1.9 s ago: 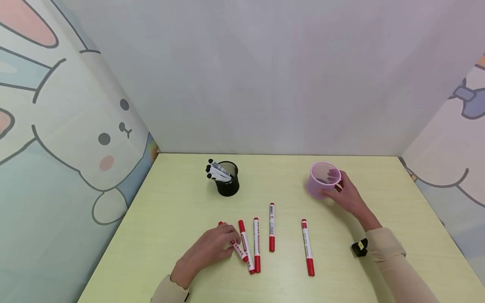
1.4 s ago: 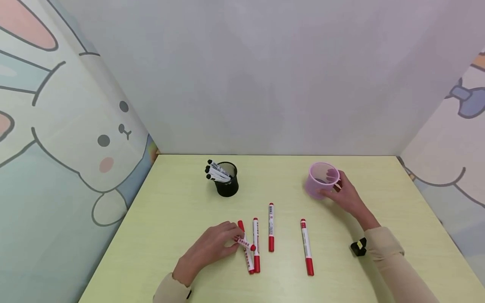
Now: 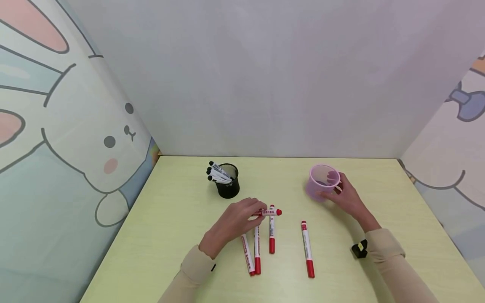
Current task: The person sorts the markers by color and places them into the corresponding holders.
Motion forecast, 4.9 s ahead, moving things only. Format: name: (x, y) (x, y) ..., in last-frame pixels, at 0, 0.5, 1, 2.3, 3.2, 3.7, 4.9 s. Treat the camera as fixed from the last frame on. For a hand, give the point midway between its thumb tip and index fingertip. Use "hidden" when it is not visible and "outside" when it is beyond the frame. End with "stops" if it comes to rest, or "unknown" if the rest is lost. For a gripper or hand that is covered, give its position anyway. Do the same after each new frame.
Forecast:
white marker with red cap: (264, 213) (272, 202) (281, 191) (306, 169) (330, 174) (333, 183) (330, 172)
left hand: (266, 218) (274, 207) (283, 195) (311, 172) (337, 176) (339, 184) (336, 182)

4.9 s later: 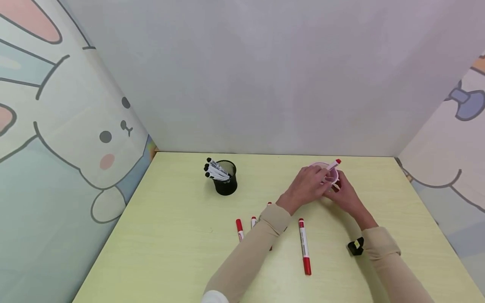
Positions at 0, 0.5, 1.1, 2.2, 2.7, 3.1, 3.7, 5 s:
white marker with red cap: (240, 231) (240, 231) (240, 231) (240, 231) (240, 231) (240, 231) (240, 231) (245, 240)
left hand: (334, 180) (330, 184) (320, 191) (300, 208) (291, 215) (281, 220) (267, 229) (244, 249)

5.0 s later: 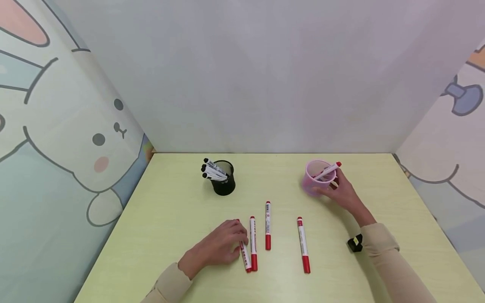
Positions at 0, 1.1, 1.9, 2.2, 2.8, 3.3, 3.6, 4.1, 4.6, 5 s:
white marker with red cap: (243, 247) (242, 248) (247, 241) (251, 239) (257, 231) (262, 223) (266, 218) (273, 211) (280, 204) (286, 197)
left hand: (243, 250) (242, 251) (248, 247) (250, 244) (256, 237) (262, 229) (265, 224) (273, 216) (280, 208) (286, 202)

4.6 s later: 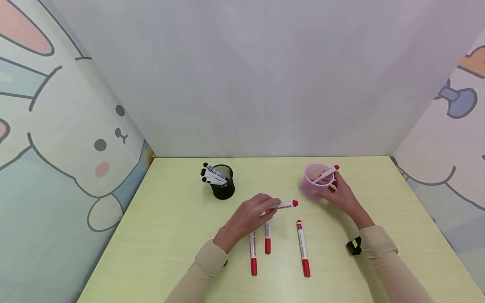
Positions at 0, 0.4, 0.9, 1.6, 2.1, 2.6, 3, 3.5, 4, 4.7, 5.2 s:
white marker with red cap: (278, 207) (284, 200) (292, 191) (302, 183) (312, 179) (321, 175) (325, 173) stops
left hand: (279, 211) (284, 205) (293, 195) (302, 187) (312, 184) (322, 178) (327, 175) (329, 174) (329, 178) stops

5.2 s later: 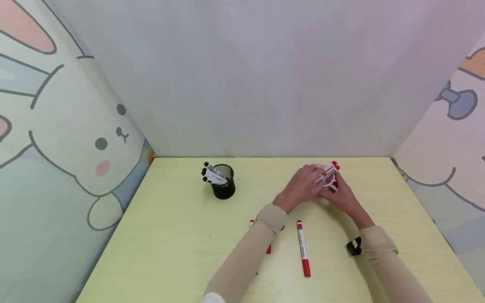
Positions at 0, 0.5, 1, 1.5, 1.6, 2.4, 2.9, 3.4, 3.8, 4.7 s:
left hand: (328, 179) (322, 182) (315, 187) (307, 191) (306, 192) (296, 203) (287, 209) (279, 218) (272, 226) (261, 244)

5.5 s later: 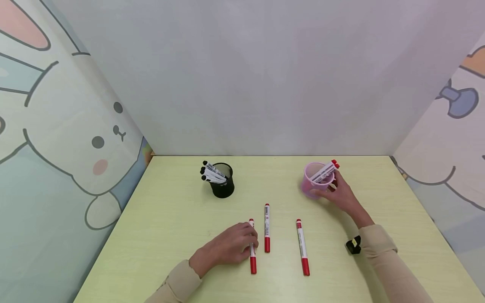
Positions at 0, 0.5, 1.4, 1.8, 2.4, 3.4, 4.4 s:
white marker with red cap: (252, 246) (255, 246) (255, 246) (256, 247) (255, 245) (250, 239) (251, 222)
left hand: (254, 252) (257, 253) (258, 252) (258, 254) (260, 240) (253, 232) (253, 215)

